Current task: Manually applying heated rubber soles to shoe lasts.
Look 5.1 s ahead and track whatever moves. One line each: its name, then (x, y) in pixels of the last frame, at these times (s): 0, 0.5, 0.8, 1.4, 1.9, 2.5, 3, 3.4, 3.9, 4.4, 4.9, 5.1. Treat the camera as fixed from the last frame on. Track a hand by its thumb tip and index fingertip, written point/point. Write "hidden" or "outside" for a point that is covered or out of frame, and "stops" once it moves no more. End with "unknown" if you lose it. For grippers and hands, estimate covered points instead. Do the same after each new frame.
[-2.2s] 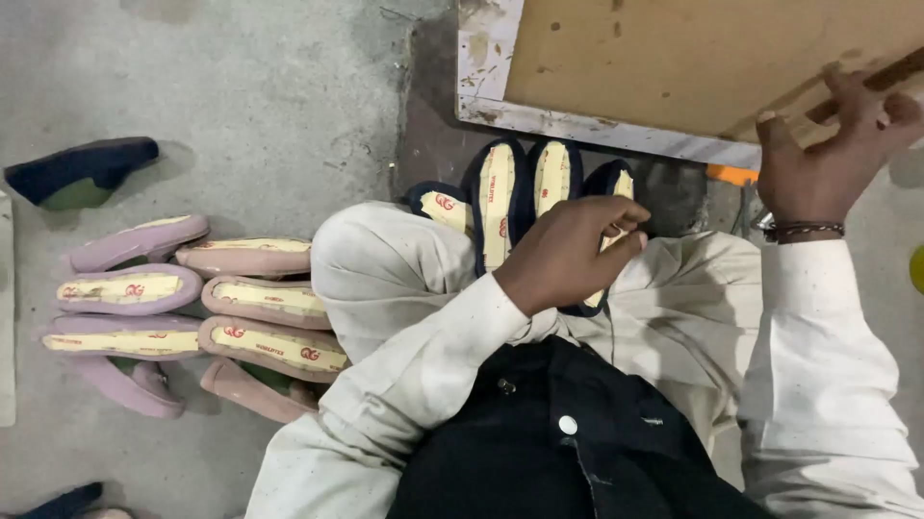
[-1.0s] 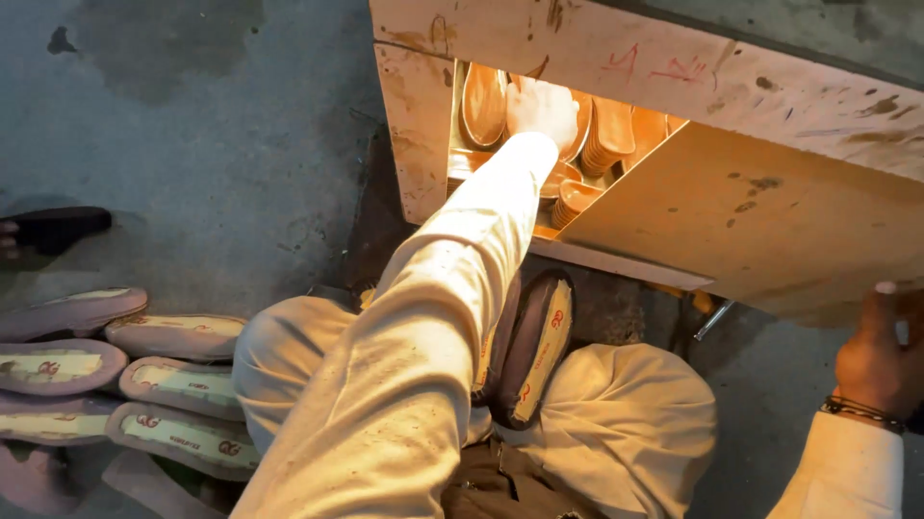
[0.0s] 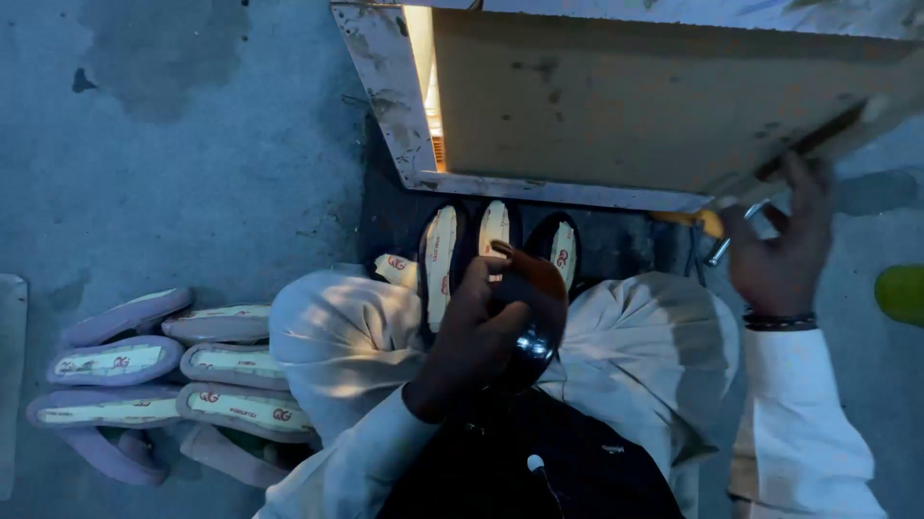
brown wooden oven door: (642, 108) (598, 105) stops
brown rubber sole: (531, 310) (657, 297) (649, 326) (455, 318) (354, 341) (339, 355) (329, 371) (293, 371) (399, 375) (385, 382) (377, 384) (375, 384)
navy shoe on last: (557, 252) (550, 293) (561, 291) (328, 337) (287, 341) (308, 335) (300, 349) (265, 356) (353, 386) stops
left hand: (521, 299)/(519, 265) (581, 243)/(557, 225) (593, 247)/(570, 224) (311, 296)/(271, 240) (215, 315)/(265, 256) (269, 311)/(281, 269) (270, 322)/(276, 295) (177, 381)/(175, 363) (385, 487)/(336, 408) (386, 483)/(343, 410) stops
right hand: (726, 204)/(786, 154) (678, 297)/(670, 278) (691, 296)/(684, 276) (465, 303)/(465, 248) (356, 328)/(356, 265) (354, 329)/(354, 268) (345, 351)/(340, 290) (376, 380)/(364, 301) (419, 321)/(417, 271) (390, 326)/(392, 291) (382, 326)/(381, 287) (379, 320)/(373, 285)

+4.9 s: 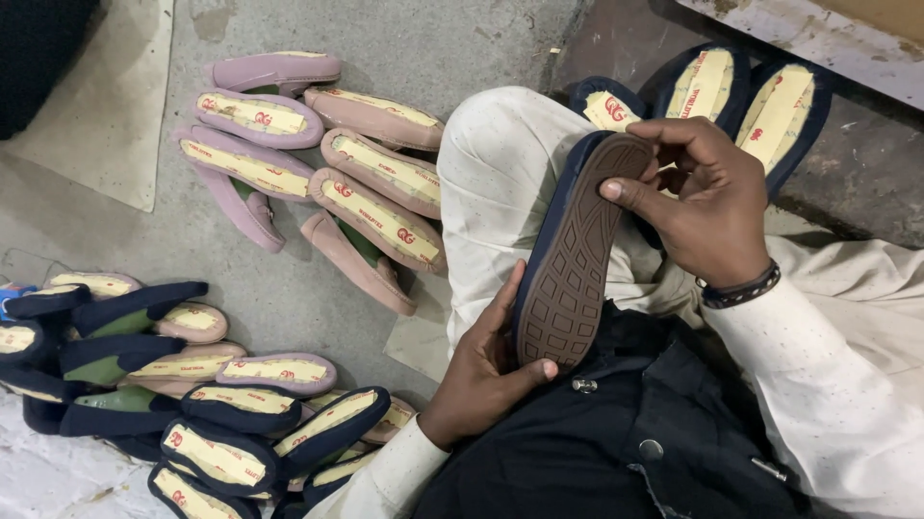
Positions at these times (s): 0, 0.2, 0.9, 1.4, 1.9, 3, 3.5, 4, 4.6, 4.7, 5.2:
brown rubber sole: (580, 252) (576, 251) (594, 295) (590, 305) (573, 284) (568, 262) (575, 243) (574, 251) stops
navy shoe on last: (563, 242) (559, 240) (606, 247) (604, 251) (599, 281) (580, 260) (589, 246) (585, 247) stops
left hand: (556, 362)/(520, 264) (553, 362)/(520, 264) (617, 246)/(623, 158) (614, 234)/(633, 174) (581, 169)/(592, 138) (562, 231)/(549, 195) (566, 269)/(556, 224) (579, 231)/(554, 196) (550, 225)/(545, 199) (544, 233)/(545, 201) (554, 219)/(544, 193)
right hand: (608, 183)/(633, 130) (608, 175)/(622, 123) (630, 239)/(649, 235) (633, 239)/(668, 211) (642, 181)/(620, 134) (570, 284)/(596, 275) (569, 293)/(604, 263) (588, 259)/(596, 268) (577, 267)/(612, 221) (565, 257)/(612, 211) (580, 228)/(603, 210)

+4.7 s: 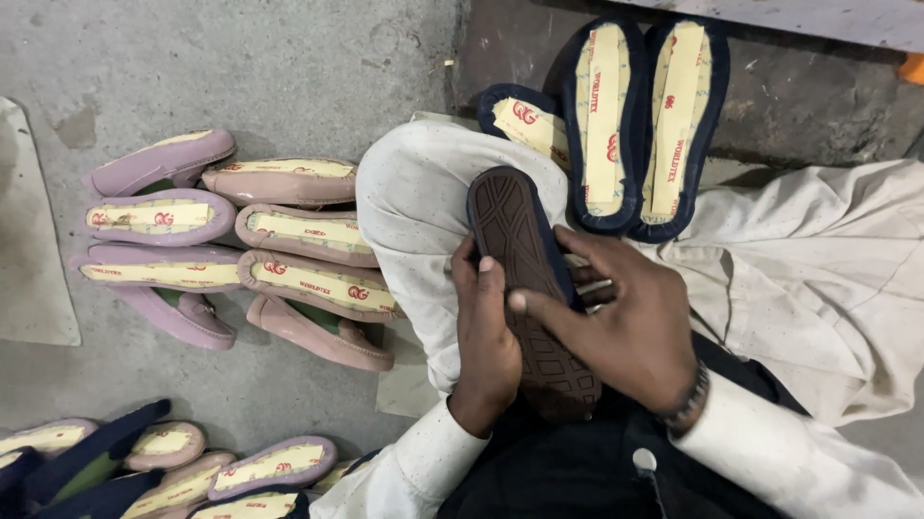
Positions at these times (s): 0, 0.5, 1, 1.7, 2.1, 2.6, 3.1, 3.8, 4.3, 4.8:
brown rubber sole: (530, 293) (526, 291) (514, 305) (530, 289) (532, 284) (551, 295) (553, 299) (535, 295) (542, 329) (566, 278)
navy shoe on last: (543, 285) (538, 284) (535, 296) (551, 277) (551, 269) (576, 280) (575, 278) (555, 285) (536, 298) (583, 261)
left hand: (491, 275)/(483, 235) (495, 262)/(479, 228) (529, 311)/(475, 259) (549, 302)/(504, 258) (551, 280)/(535, 255) (583, 317)/(549, 254) (629, 324)/(554, 268) (590, 323)/(513, 256) (498, 376)/(462, 276) (569, 285)/(533, 185)
right hand: (519, 300)/(551, 235) (525, 261)/(543, 233) (554, 256)/(539, 246) (568, 331)/(586, 331) (564, 305)/(585, 284) (597, 399)/(624, 292) (645, 359)/(629, 299) (525, 269)/(550, 229) (637, 309)/(611, 251) (624, 336)/(634, 295)

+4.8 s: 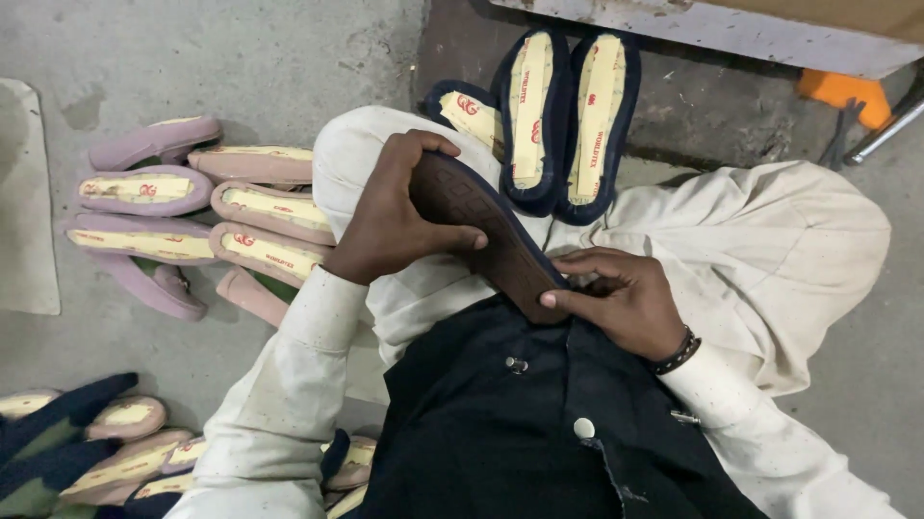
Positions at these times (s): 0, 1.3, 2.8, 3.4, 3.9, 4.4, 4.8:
brown rubber sole: (488, 238) (478, 253) (545, 190) (555, 238) (542, 242) (461, 187) (162, 41)
navy shoe on last: (502, 223) (528, 225) (546, 176) (549, 202) (546, 208) (530, 149) (321, 18)
left hand: (486, 239)/(455, 150) (461, 208)/(474, 176) outside/(446, 91) (565, 174)/(572, 116) (548, 177)/(546, 148) (391, 116)/(392, 143) (71, 70)/(122, 109)
right hand: (543, 298)/(552, 261) (475, 223)/(475, 195) (543, 327)/(556, 196) (603, 156)/(571, 118) (595, 138)/(546, 131) (510, 191)/(506, 113) (489, 193)/(494, 139)

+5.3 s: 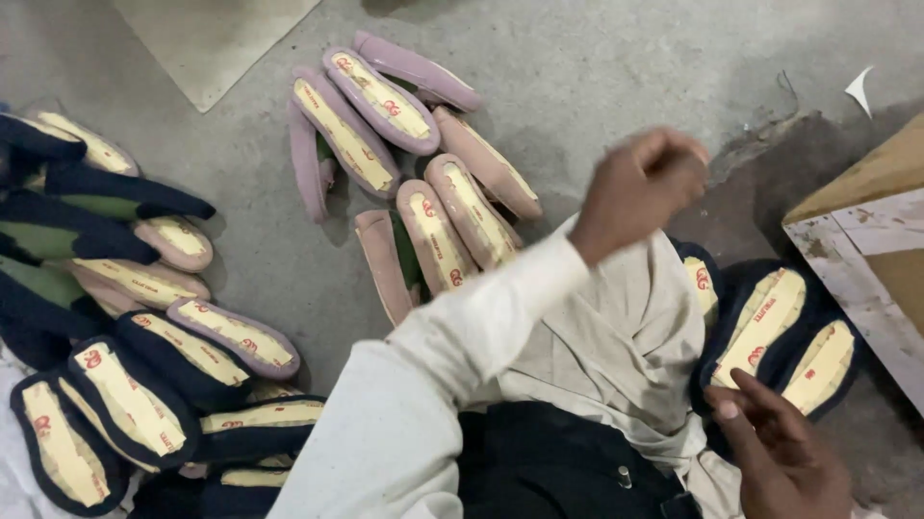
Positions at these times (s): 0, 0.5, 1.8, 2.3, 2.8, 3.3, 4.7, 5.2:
brown wooden oven door: (901, 288) (901, 288) hidden outside outside outside stops
navy shoe on last: (504, 20) outside outside outside hidden hidden hidden hidden
brown rubber sole: hidden hidden hidden hidden (914, 433) (868, 509) (737, 382) (770, 410)
navy shoe on last: (756, 332) (756, 332) (756, 332) (756, 332) (756, 332) (754, 354) (797, 377) (774, 368)
left hand: (689, 159)/(696, 159) (855, 467)/(860, 459) outside outside (873, 503)/(898, 426) (822, 360)/(768, 272) (809, 286)/(849, 268) (866, 354)/(862, 299)
right hand: (722, 399)/(735, 379) (913, 445)/outside unknown

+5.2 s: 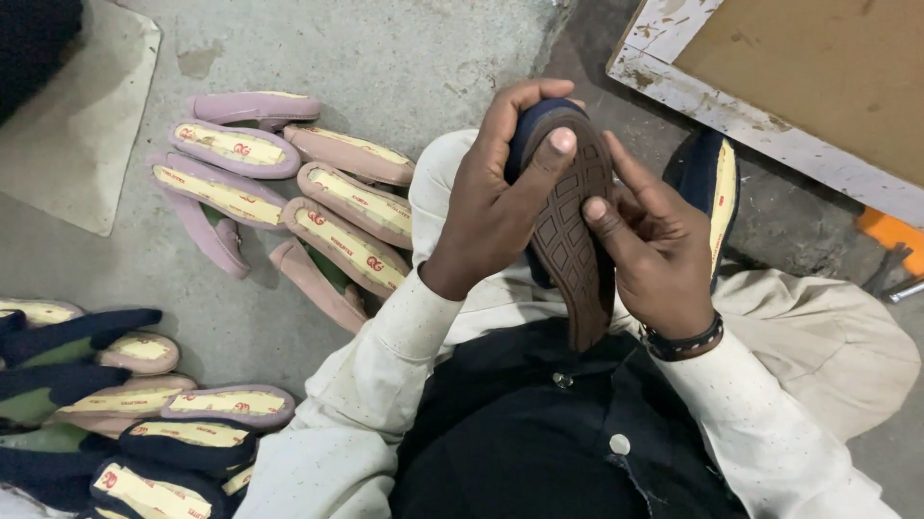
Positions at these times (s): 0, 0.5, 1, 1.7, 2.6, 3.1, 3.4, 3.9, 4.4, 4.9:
brown rubber sole: (572, 223) (568, 236) (543, 237) (582, 272) (544, 267) (546, 265) (574, 274) (576, 284) (560, 277) (540, 290)
navy shoe on last: (543, 187) (542, 199) (513, 208) (544, 251) (526, 257) (527, 254) (570, 233) (579, 240) (571, 241) (560, 289)
left hand: (567, 135)/(570, 92) (552, 133)/(566, 105) (508, 145)/(503, 115) (530, 368)/(498, 275) (514, 364)/(489, 276) (518, 361)/(496, 273) (580, 268)/(571, 178) (592, 248)/(587, 177) (579, 215)/(592, 166) (558, 239)/(573, 207)
right hand: (587, 206)/(611, 139) (582, 215)/(598, 148) (554, 253)/(557, 173) (614, 224)/(644, 169) (569, 209)/(588, 166) (570, 199)/(574, 159) (587, 257)/(618, 235) (605, 252)/(615, 258) (606, 239)/(642, 164) (573, 232)/(584, 177)

